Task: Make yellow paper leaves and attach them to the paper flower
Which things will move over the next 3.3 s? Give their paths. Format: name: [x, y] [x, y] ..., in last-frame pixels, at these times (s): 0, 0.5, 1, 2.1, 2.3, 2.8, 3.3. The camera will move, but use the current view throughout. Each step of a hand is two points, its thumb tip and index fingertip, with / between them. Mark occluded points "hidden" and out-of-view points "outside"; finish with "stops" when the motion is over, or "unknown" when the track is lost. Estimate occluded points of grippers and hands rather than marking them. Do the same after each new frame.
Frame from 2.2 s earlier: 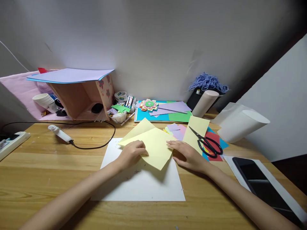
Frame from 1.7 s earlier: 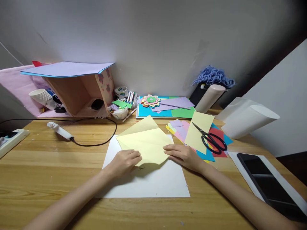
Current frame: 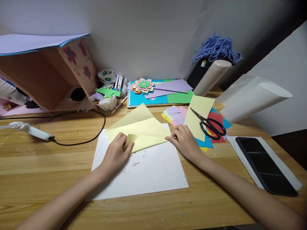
left hand: [131, 143]/[125, 148] [131, 143]/[128, 145] [139, 149]/[154, 144] [139, 150]/[155, 144] [139, 150]/[155, 145] [132, 154]/[151, 144] [122, 158]/[137, 146]
right hand: [166, 137]/[172, 140] [166, 136]/[172, 139] [168, 135]/[174, 138] [165, 165]/[156, 144] [171, 164]/[161, 141] [177, 161]/[171, 137] [177, 160]/[171, 138]

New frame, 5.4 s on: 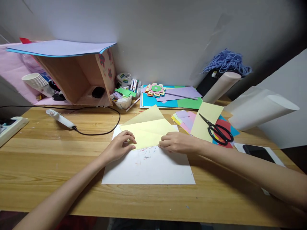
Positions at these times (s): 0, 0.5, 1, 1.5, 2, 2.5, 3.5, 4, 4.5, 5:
creased yellow paper sheet: [150, 128] [151, 128] [151, 128] [151, 128] [158, 134] [184, 108] [168, 105] [172, 107] [152, 116] [148, 117]
left hand: [135, 146]/[136, 145] [135, 145]/[136, 145] [136, 144]/[136, 145] [141, 145]/[136, 130] [140, 143]/[146, 148] [176, 127]/[170, 120] [170, 120]/[165, 116] [175, 123]/[171, 121] [151, 133]/[150, 129] [143, 130]/[144, 126]

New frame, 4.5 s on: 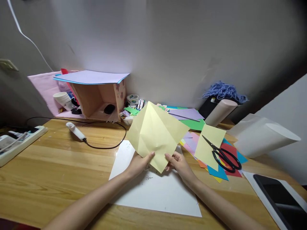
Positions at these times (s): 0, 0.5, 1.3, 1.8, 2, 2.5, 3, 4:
creased yellow paper sheet: [156, 135] [152, 135] [158, 140] [157, 141] [159, 141] [165, 141] stops
bunch of translucent glue sticks: hidden hidden hidden hidden hidden [53, 164] [54, 166] [61, 175]
left hand: [155, 151]/[154, 147] [147, 148]/[148, 143] [148, 147]/[149, 148] [154, 154]/[151, 145] [153, 151]/[153, 151] [139, 154]/[139, 153] [62, 165]/[61, 158] [75, 169]/[65, 160]
right hand: [165, 154]/[164, 157] [161, 153]/[159, 152] [166, 151]/[162, 148] [167, 150]/[162, 147] [168, 149]/[165, 147] [175, 146]/[186, 138] [108, 189]/[98, 171] [84, 174]/[70, 184]

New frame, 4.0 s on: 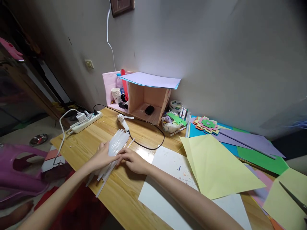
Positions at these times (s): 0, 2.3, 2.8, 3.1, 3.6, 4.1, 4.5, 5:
creased yellow paper sheet: [217, 166] [217, 166] [209, 162] [220, 157] [224, 155] [211, 140] [222, 116] [229, 116]
black scissors: [298, 202] [298, 202] [298, 202] [298, 202] outside outside [283, 201] [262, 205]
bunch of translucent glue sticks: [112, 155] hidden [154, 116] stops
right hand: [127, 162]/[118, 166] [165, 142]/[161, 134] [252, 173]/[262, 169] [264, 178]/[258, 175] outside outside outside/[259, 190] [278, 205]/[241, 196]

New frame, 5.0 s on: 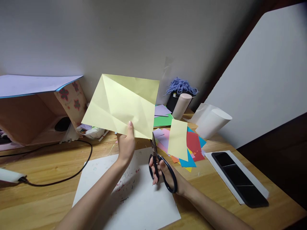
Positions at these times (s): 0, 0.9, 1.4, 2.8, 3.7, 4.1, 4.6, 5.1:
creased yellow paper sheet: [125, 106] [126, 108] [127, 110] [133, 112] [133, 113] [137, 115] [131, 113] [131, 114]
black scissors: [159, 164] [159, 163] [159, 163] [160, 162] [159, 160] [159, 158] [156, 150] [156, 150]
left hand: [132, 122]/[131, 119] [133, 123]/[132, 120] [133, 124]/[132, 121] [137, 125]/[136, 122] [137, 126]/[138, 125] [138, 127]/[139, 125] [135, 125]/[135, 123] [135, 126]/[136, 124]
right hand: [160, 160]/[151, 166] [160, 161]/[152, 166] [158, 161]/[154, 167] [159, 158]/[154, 166] [156, 158]/[155, 165] [157, 153]/[153, 162] [153, 145]/[151, 155] [152, 148]/[152, 156]

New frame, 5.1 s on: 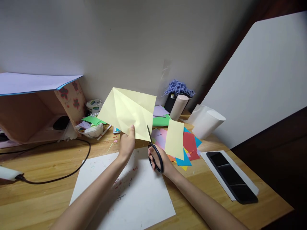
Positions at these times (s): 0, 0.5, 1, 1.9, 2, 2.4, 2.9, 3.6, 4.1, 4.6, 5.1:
creased yellow paper sheet: [130, 113] [131, 114] [137, 116] [139, 118] [140, 118] [140, 118] [139, 117] [144, 120] [143, 120] [147, 121] [147, 121]
black scissors: [153, 149] [154, 150] [157, 150] [157, 150] [158, 149] [159, 149] [159, 149] [161, 148] stops
left hand: [134, 125]/[134, 124] [134, 126]/[135, 126] [138, 127]/[138, 126] [140, 129]/[142, 130] [141, 130]/[143, 130] [142, 130]/[143, 130] [142, 130]/[142, 130] [145, 132]/[144, 128] [145, 132]/[144, 128] [147, 133]/[146, 131] [147, 133]/[146, 130]
right hand: [149, 146]/[149, 155] [151, 147]/[149, 154] [154, 144]/[151, 154] [154, 144]/[151, 154] [154, 144]/[152, 153] [154, 144]/[153, 153] [154, 145]/[153, 153] [158, 144]/[155, 153] [157, 144]/[154, 152] [161, 141]/[152, 148] [159, 142]/[153, 147]

